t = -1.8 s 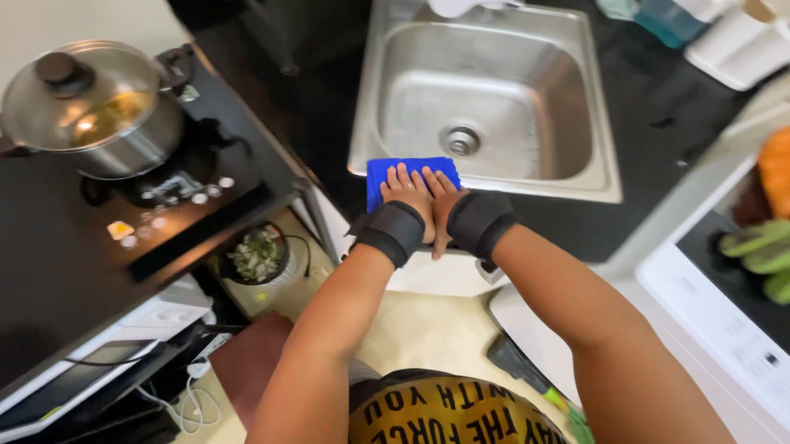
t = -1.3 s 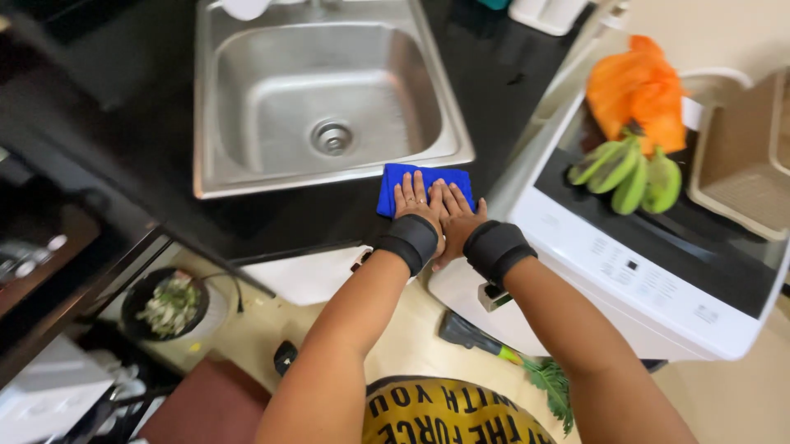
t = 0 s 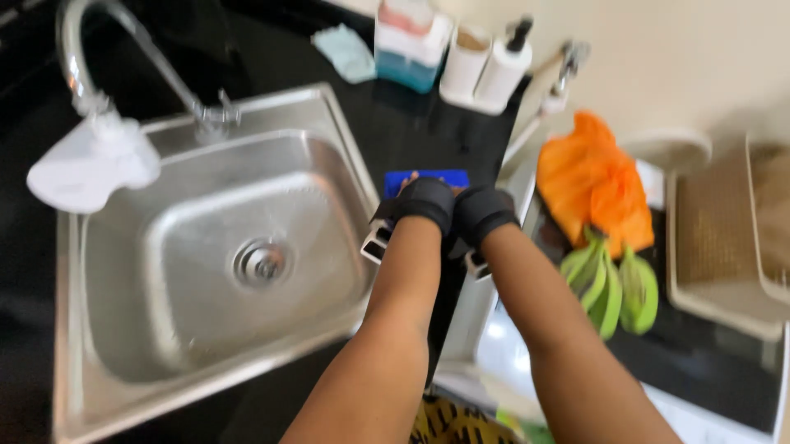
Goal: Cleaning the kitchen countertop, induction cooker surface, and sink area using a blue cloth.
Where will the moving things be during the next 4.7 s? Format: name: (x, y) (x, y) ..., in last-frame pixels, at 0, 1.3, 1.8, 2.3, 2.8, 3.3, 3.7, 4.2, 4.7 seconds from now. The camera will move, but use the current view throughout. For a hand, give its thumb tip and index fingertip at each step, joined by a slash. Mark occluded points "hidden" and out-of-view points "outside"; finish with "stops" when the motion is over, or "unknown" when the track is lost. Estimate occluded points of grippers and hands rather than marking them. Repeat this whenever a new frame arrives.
blue cloth: (427, 189) (396, 162) (416, 261) (326, 320) (212, 412) (318, 433) outside (380, 417) outside
left hand: (437, 204)/(427, 180) (423, 164)/(408, 150) (425, 287)/(405, 264) (327, 366)/(310, 335) (223, 422)/(206, 392) outside outside outside/(359, 411) outside
right hand: (446, 200)/(450, 196) (416, 175)/(403, 155) (426, 250)/(433, 244) (339, 335)/(323, 310) outside/(206, 420) outside/(327, 434) outside outside/(369, 408) outside/(256, 433)

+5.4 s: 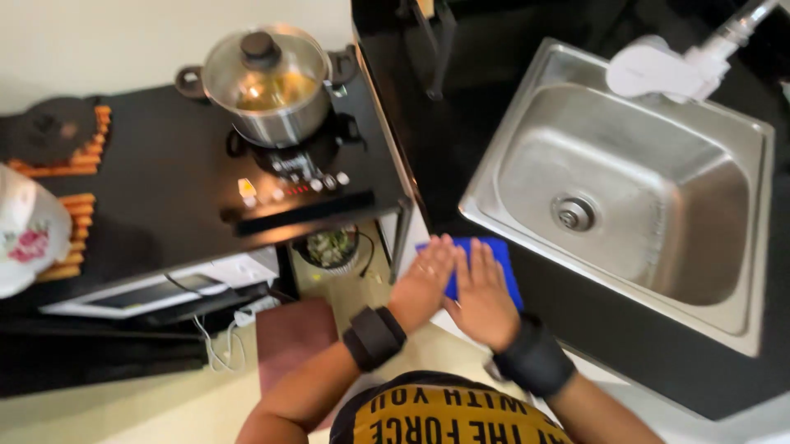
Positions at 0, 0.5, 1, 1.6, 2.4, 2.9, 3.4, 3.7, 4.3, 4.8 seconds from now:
blue cloth: (470, 269) (437, 221) (310, 220) (365, 207) (276, 225) (316, 164) (239, 181) (234, 184) (354, 132) (259, 160)
left hand: (442, 292)/(450, 249) (411, 222)/(429, 199) (291, 241)/(299, 216) (355, 228)/(363, 198) (277, 244)/(285, 225) (298, 204)/(299, 170) (236, 233)/(208, 200) (242, 231)/(213, 204) (300, 225)/(290, 190) (227, 216)/(207, 188)
right hand: (442, 299)/(462, 249) (419, 246)/(431, 213) (318, 246)/(310, 218) (384, 234)/(376, 201) (305, 249)/(289, 228) (335, 195)/(325, 162) (249, 205)/(232, 185) (252, 208)/(228, 188) (366, 144)/(364, 131) (262, 177)/(264, 165)

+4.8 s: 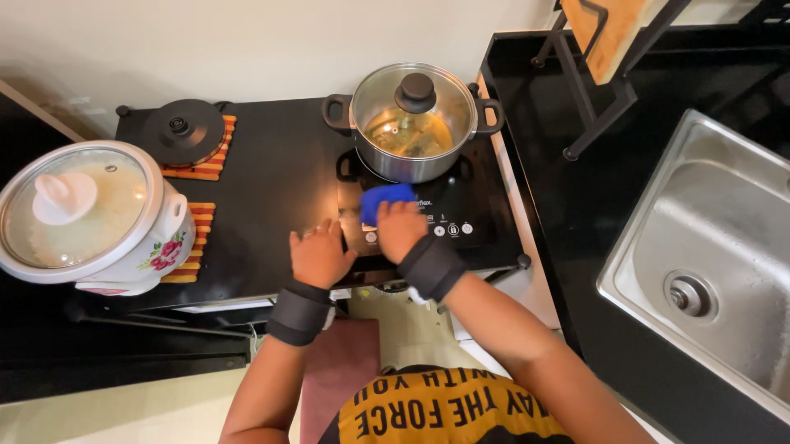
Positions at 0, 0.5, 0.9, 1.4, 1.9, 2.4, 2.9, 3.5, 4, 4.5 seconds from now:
blue cloth: (388, 205) (412, 254) (492, 246) (494, 248) (512, 268) (603, 345) (702, 412) outside (688, 403) (625, 349)
left hand: (353, 257)/(337, 227) (386, 287)/(384, 245) (462, 293)/(470, 244) (461, 275)/(460, 222) (498, 293)/(511, 248) (560, 374)/(603, 350) outside/(705, 420) outside (653, 441)/(687, 404) (602, 390)/(622, 351)
right hand: (389, 222)/(390, 209) (430, 281)/(414, 255) (495, 273)/(497, 244) (497, 274)/(505, 241) (521, 292)/(523, 269) (596, 377)/(602, 352) outside/(706, 422) outside (668, 440)/(688, 404) (615, 390)/(625, 353)

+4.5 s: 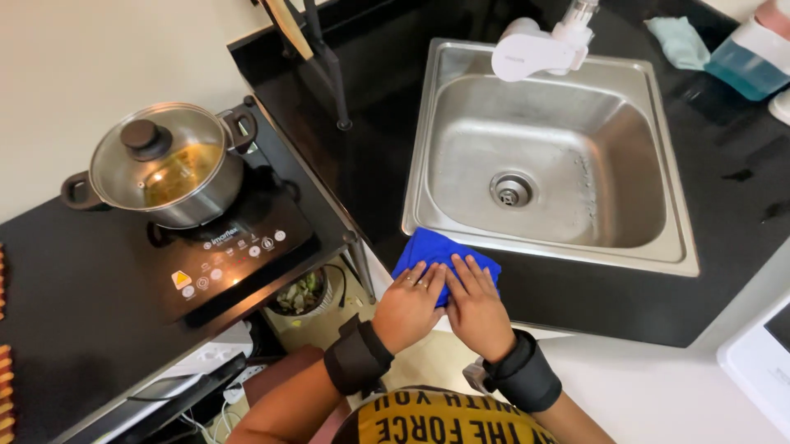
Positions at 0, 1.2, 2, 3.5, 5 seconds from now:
blue cloth: (444, 264) (547, 276) (442, 263) (441, 264) (674, 254)
left hand: (441, 309)/(440, 267) (537, 333)/(545, 285) (449, 332)/(439, 271) (437, 311)/(432, 265) (632, 309)/(672, 255)
right hand: (453, 303)/(445, 267) (553, 317)/(546, 281) (457, 300)/(445, 266) (443, 311)/(438, 266) (655, 300)/(665, 260)

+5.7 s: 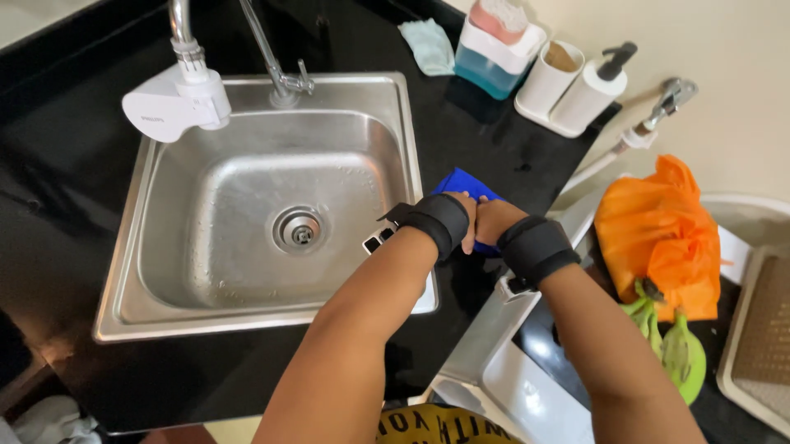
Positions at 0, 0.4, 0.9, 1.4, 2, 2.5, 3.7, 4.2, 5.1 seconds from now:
blue cloth: (470, 207) (444, 175) (409, 120) (382, 105) (361, 103) (357, 98) (318, 51) (330, 68) (376, 99)
left hand: (464, 250)/(468, 206) (437, 206)/(440, 184) (413, 142)/(400, 116) (385, 122)/(379, 108) (360, 138)/(353, 117) (300, 141)/(283, 118) (236, 176)/(218, 178) (251, 94)/(238, 103) (256, 120)/(242, 119)
right hand: (468, 227)/(469, 223) (447, 193)/(444, 178) (424, 158)/(403, 125) (396, 140)/(383, 117) (371, 121)/(357, 102) (368, 109)/(350, 91) (338, 79)/(314, 71) (346, 68)/(319, 71) (389, 123)/(377, 94)

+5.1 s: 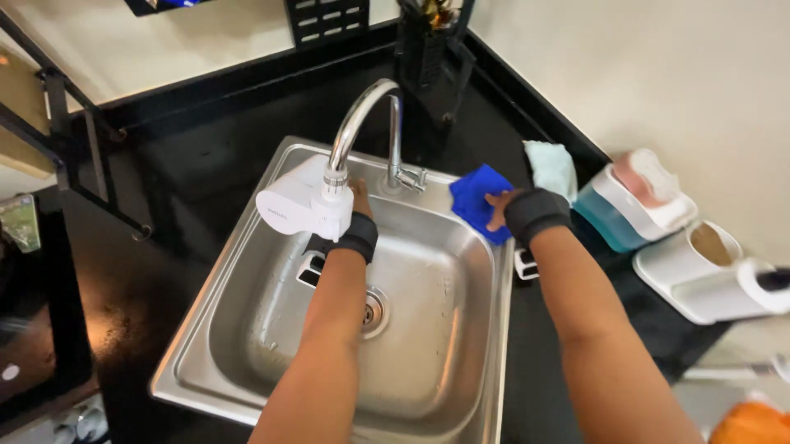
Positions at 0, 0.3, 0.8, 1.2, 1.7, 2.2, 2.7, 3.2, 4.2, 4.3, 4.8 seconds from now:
blue cloth: (484, 201) (514, 250) (538, 420) outside outside (216, 250) (226, 168) (294, 128) (350, 143) (343, 142) (265, 150)
left hand: (356, 185)/(343, 178) (406, 245)/(405, 228) outside/(484, 419) outside outside (226, 267)/(222, 235) (243, 160)/(217, 148) (309, 154)/(311, 116) (353, 139)/(348, 127) (334, 148)/(352, 134) (278, 172)/(281, 144)
right hand: (490, 232)/(485, 194) (525, 293)/(514, 242) outside/(532, 411) outside outside (224, 270)/(208, 241) (267, 251)/(262, 213) (334, 218)/(334, 184) (328, 192)/(328, 165) (327, 190)/(326, 166) (282, 207)/(275, 161)

